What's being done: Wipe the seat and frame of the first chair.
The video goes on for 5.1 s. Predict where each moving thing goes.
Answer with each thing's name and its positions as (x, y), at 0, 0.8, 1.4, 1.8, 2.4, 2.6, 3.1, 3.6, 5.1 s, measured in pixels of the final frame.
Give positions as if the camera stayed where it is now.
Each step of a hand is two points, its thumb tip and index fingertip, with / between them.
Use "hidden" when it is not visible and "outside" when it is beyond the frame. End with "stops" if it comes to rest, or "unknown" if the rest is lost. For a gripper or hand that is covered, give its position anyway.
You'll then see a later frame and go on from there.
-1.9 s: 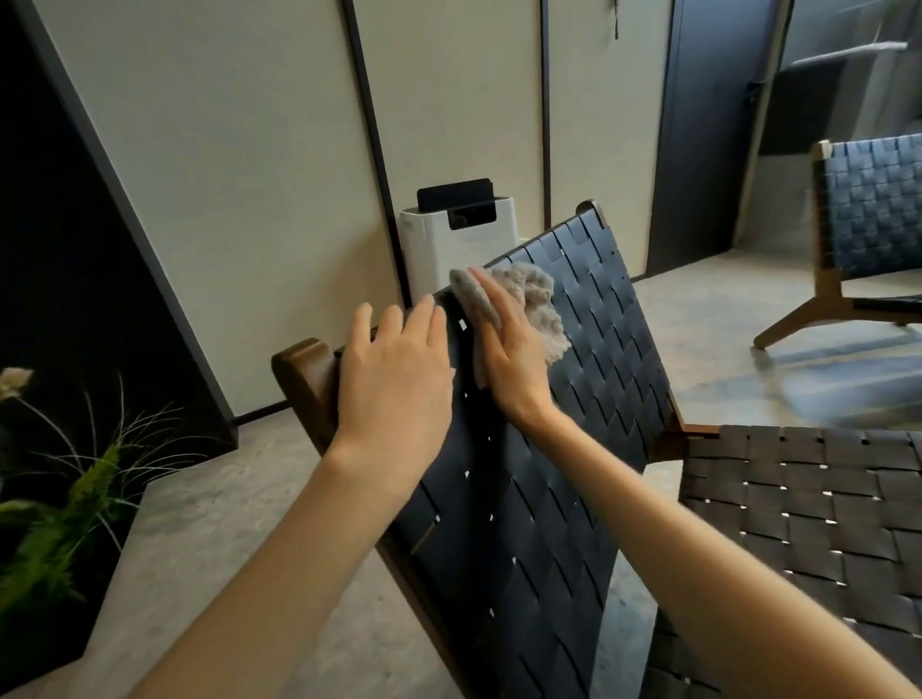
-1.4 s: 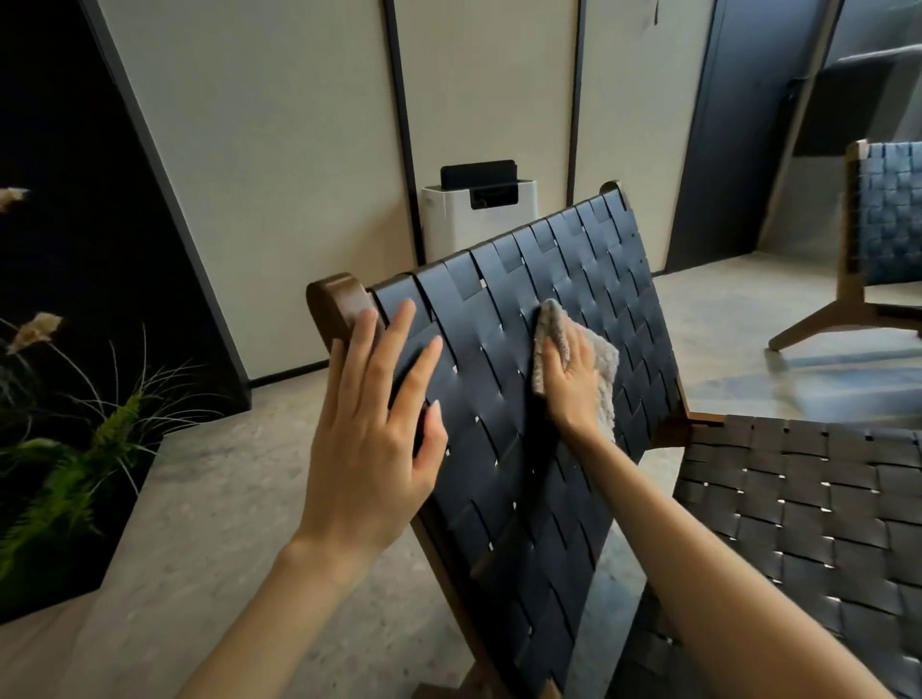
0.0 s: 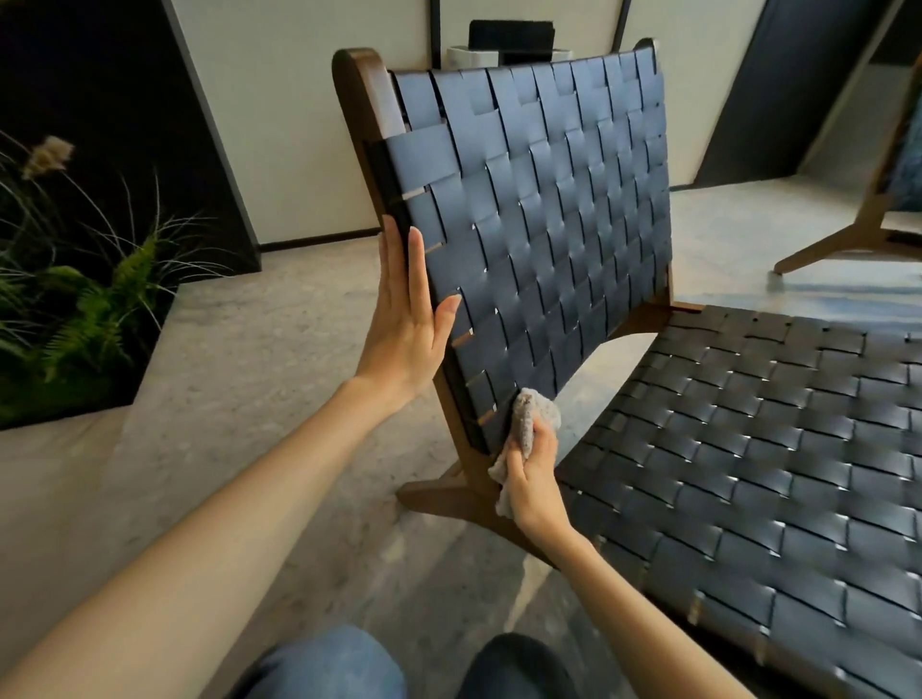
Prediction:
grey fluffy cleaning cloth: (524, 437) (514, 498) (375, 318) (343, 296) (385, 163) (393, 172) (388, 191) (413, 265) (492, 481)
left hand: (452, 292)/(404, 231) (453, 296)/(410, 230) (345, 320)/(379, 302) (274, 208)/(272, 195) (316, 48)/(323, 25) (346, 92)/(355, 73) (353, 128)/(350, 109) (387, 229)/(384, 211) (474, 482)/(465, 454)
right hand: (505, 436)/(517, 403) (519, 481)/(497, 456) (372, 287)/(379, 287) (387, 220)/(387, 215) (395, 78)/(402, 42) (378, 117)/(405, 78) (383, 137)/(397, 89) (410, 228)/(423, 174) (502, 491)/(513, 466)

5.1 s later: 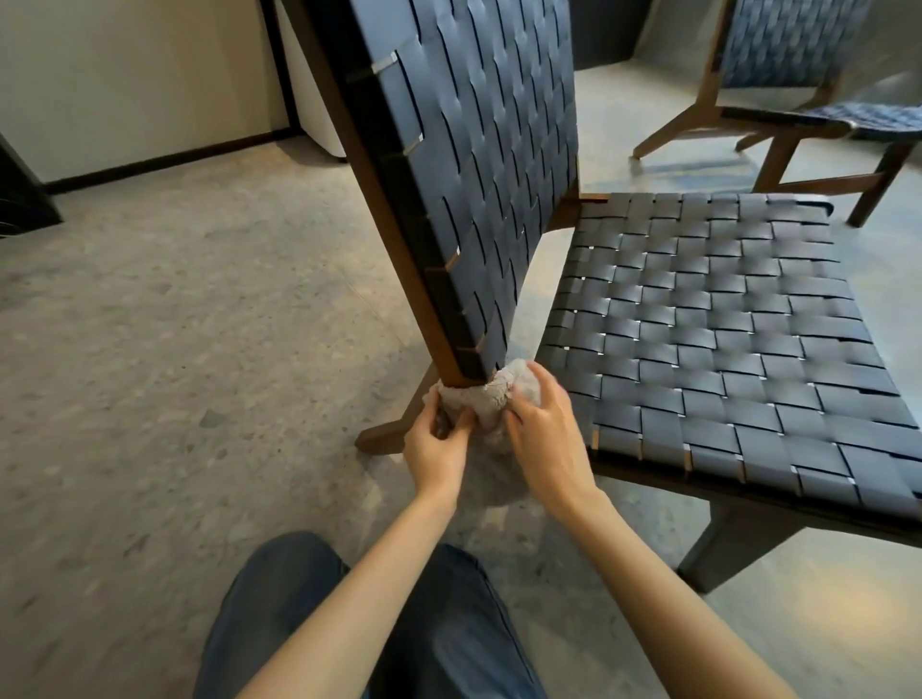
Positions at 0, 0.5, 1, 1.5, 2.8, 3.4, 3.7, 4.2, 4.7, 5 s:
grey fluffy cleaning cloth: (490, 404) (510, 435) (515, 514) (473, 451) (699, 490) (862, 514) (802, 561) (754, 557) (753, 538) (748, 531)
left hand: (471, 410)/(451, 385) (472, 433)/(468, 430) (476, 446)/(468, 443) (438, 406)/(431, 402) (725, 507)/(737, 460) (895, 537)/outside (785, 576)/(867, 557) (713, 530)/(705, 521) (748, 533)/(737, 504) (756, 526)/(736, 494)
right hand: (507, 410)/(507, 384) (533, 442)/(511, 411) (537, 517)/(559, 508) (507, 444)/(508, 439) (825, 526)/(817, 512) outside (909, 593)/(903, 581) (818, 551)/(816, 542) (796, 545)/(805, 521) (778, 541)/(816, 518)

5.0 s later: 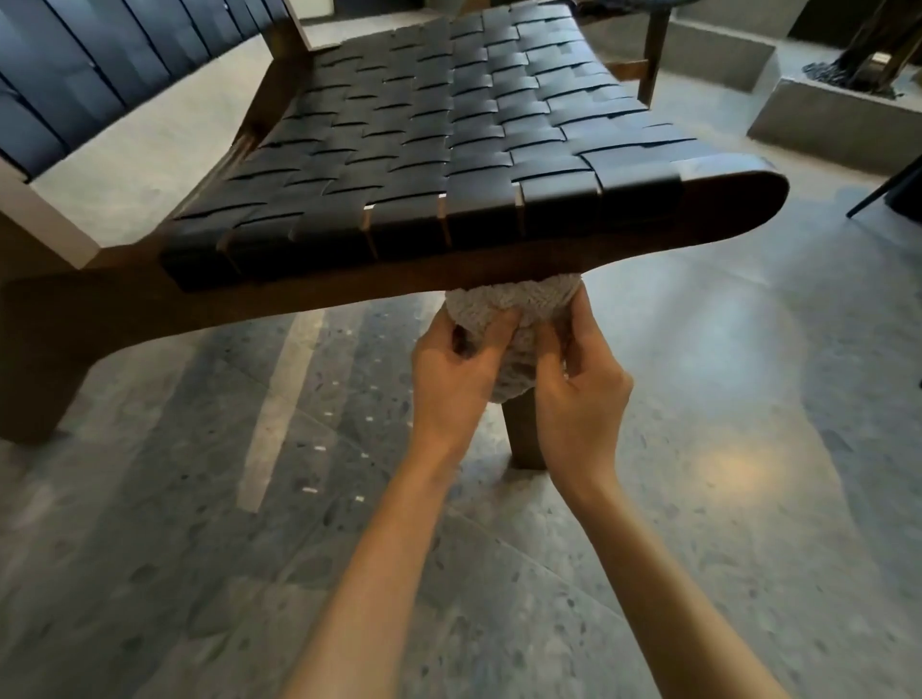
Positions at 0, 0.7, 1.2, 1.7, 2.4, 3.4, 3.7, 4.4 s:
grey fluffy cleaning cloth: (510, 326) (512, 444) (519, 377) (507, 347) (14, 412) outside outside (62, 333)
left hand: (512, 309)/(489, 285) (531, 447)/(530, 429) (527, 373)/(496, 342) (494, 315)/(482, 312) (26, 376)/(50, 338) outside outside (2, 310)/(17, 268)
right hand: (546, 323)/(579, 267) (546, 454)/(535, 415) (553, 377)/(538, 345) (557, 332)/(555, 302) (80, 369)/(122, 330) outside (67, 371)/(80, 372) (80, 358)/(106, 328)

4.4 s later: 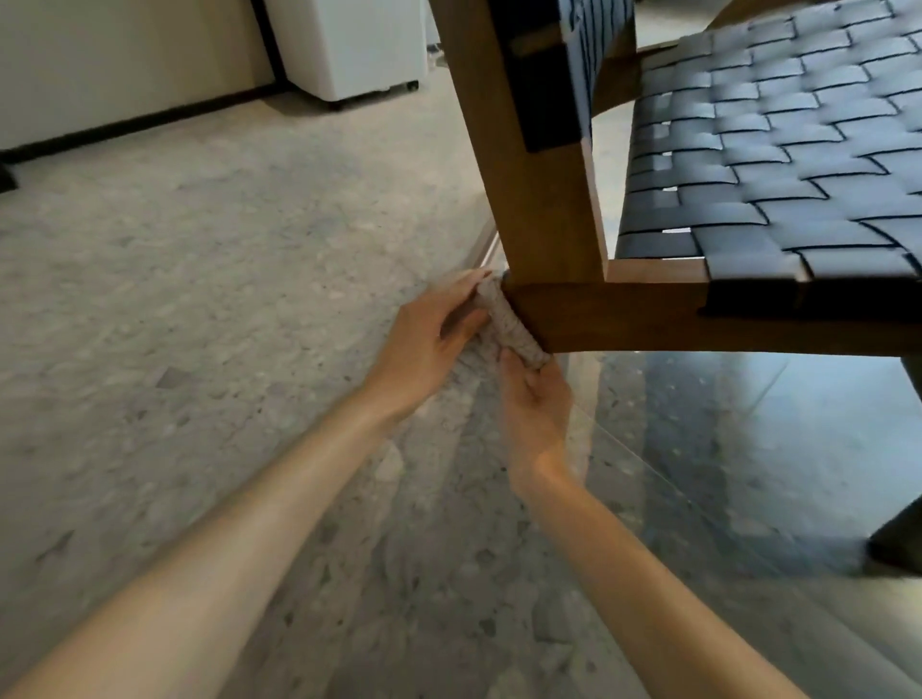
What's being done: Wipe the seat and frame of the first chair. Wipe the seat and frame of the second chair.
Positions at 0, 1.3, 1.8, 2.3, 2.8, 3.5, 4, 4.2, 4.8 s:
grey fluffy cleaning cloth: (504, 329) (512, 317) (485, 364) (336, 393) hidden hidden hidden hidden outside
left hand: (484, 304)/(493, 266) (506, 301)/(496, 255) (473, 351)/(460, 332) (316, 374)/(297, 355) unknown
right hand: (508, 352)/(518, 326) (527, 351)/(530, 338) (513, 387)/(542, 373) (358, 397)/(365, 375) unknown

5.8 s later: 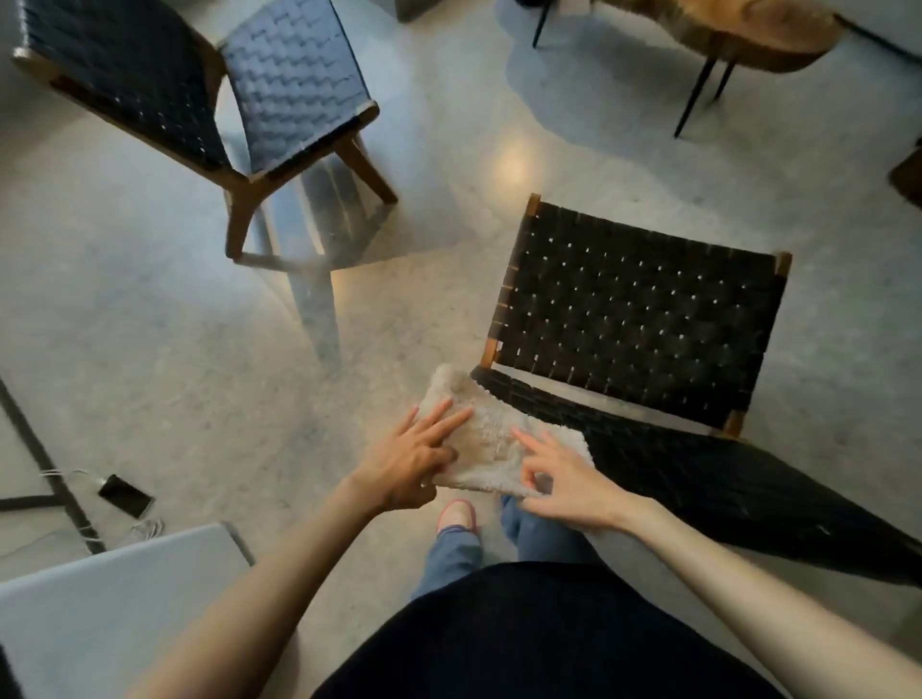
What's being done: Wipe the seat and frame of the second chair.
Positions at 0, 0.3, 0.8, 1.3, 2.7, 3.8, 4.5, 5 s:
grey fluffy cleaning cloth: (493, 435) (492, 442) (503, 431) (620, 481) (895, 573) (717, 665) (647, 535) (640, 542)
left hand: (444, 480)/(453, 468) (457, 448)/(473, 406) (455, 437)/(479, 399) (602, 502)/(601, 474) (856, 576)/(899, 545) (697, 625)/(692, 617) (616, 527)/(650, 505) (645, 516)/(645, 520)
right hand: (516, 506)/(536, 500) (499, 464)/(514, 419) (504, 461)/(518, 419) (644, 516)/(653, 466) outside (749, 655)/(746, 645) (653, 555)/(662, 524) (643, 558)/(655, 532)

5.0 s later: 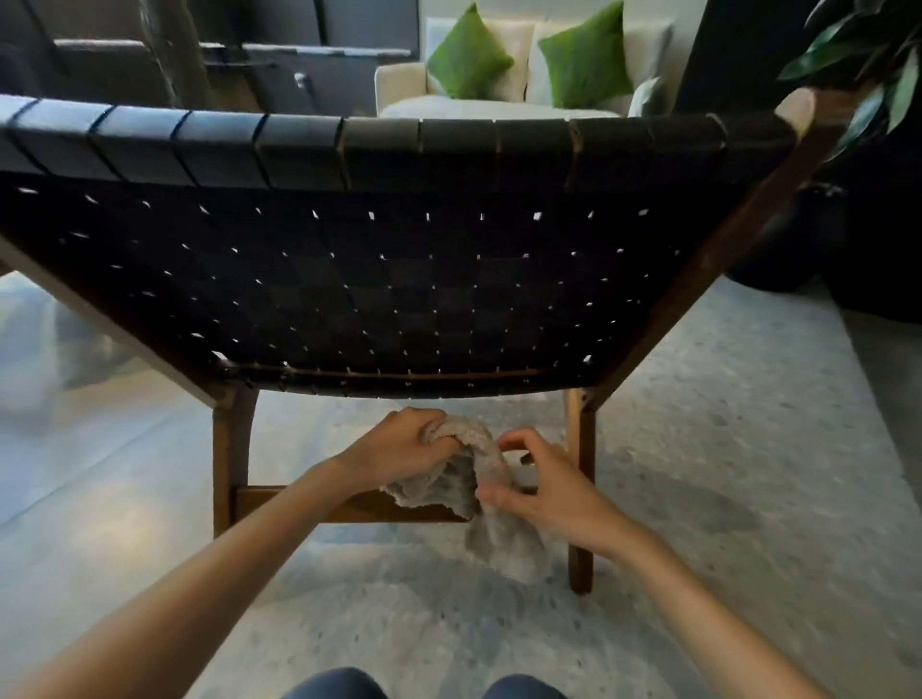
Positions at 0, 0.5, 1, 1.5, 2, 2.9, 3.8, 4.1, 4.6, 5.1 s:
grey fluffy cleaning cloth: (468, 483) (478, 480) (507, 433) (563, 412) (679, 268) (634, 240) (632, 244) (593, 310) (562, 364) (615, 241)
left hand: (463, 433)/(465, 440) (413, 424)/(419, 426) (463, 375)/(461, 383) (495, 392)/(542, 364) (529, 227)/(587, 147) (502, 213)/(580, 154) (503, 216)/(578, 156) (527, 225)/(578, 159) (512, 218)/(579, 157) (453, 333)/(508, 269)
right hand: (472, 491)/(485, 450) (496, 431)/(489, 424) (553, 388)/(566, 403) (594, 371)/(602, 366) (641, 247)/(677, 222) (603, 256)/(648, 208) (595, 263)/(624, 234) (562, 321)/(586, 301) (552, 371)/(543, 350) (572, 254)/(610, 207)

